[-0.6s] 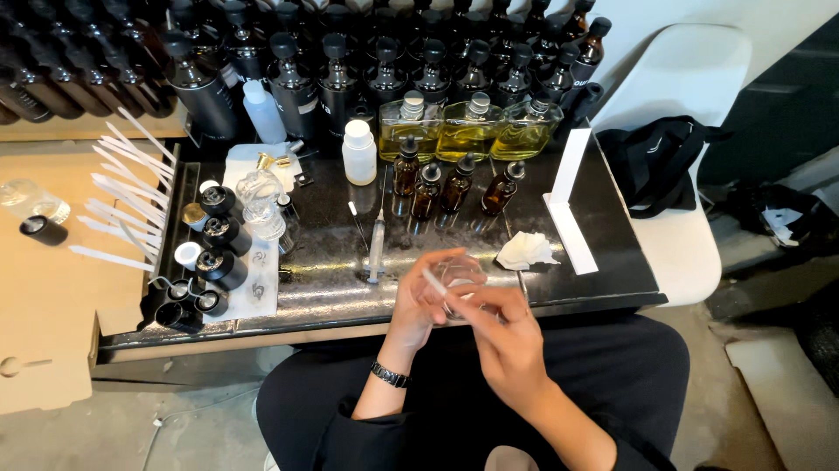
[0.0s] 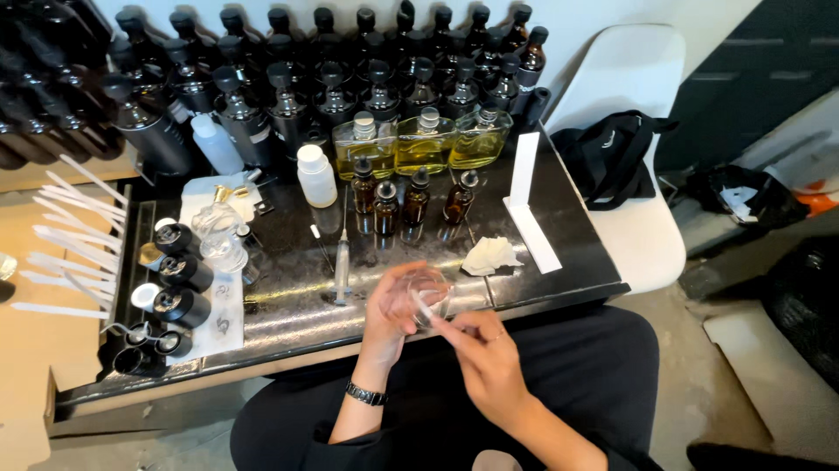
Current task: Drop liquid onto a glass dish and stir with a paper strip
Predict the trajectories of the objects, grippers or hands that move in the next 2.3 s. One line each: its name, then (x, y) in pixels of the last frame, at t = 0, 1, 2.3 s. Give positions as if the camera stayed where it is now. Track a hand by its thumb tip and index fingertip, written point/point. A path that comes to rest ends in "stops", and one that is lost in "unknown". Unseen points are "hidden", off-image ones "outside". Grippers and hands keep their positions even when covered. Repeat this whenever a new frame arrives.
small clear glass dish: (425, 297) (476, 308) (459, 308)
white paper strip: (423, 307) (465, 304) (472, 280)
left hand: (416, 329)/(426, 266) (466, 338)/(475, 278) (453, 338)/(456, 276)
right hand: (464, 330)/(437, 314) (503, 338)/(482, 316) (502, 317)/(478, 295)

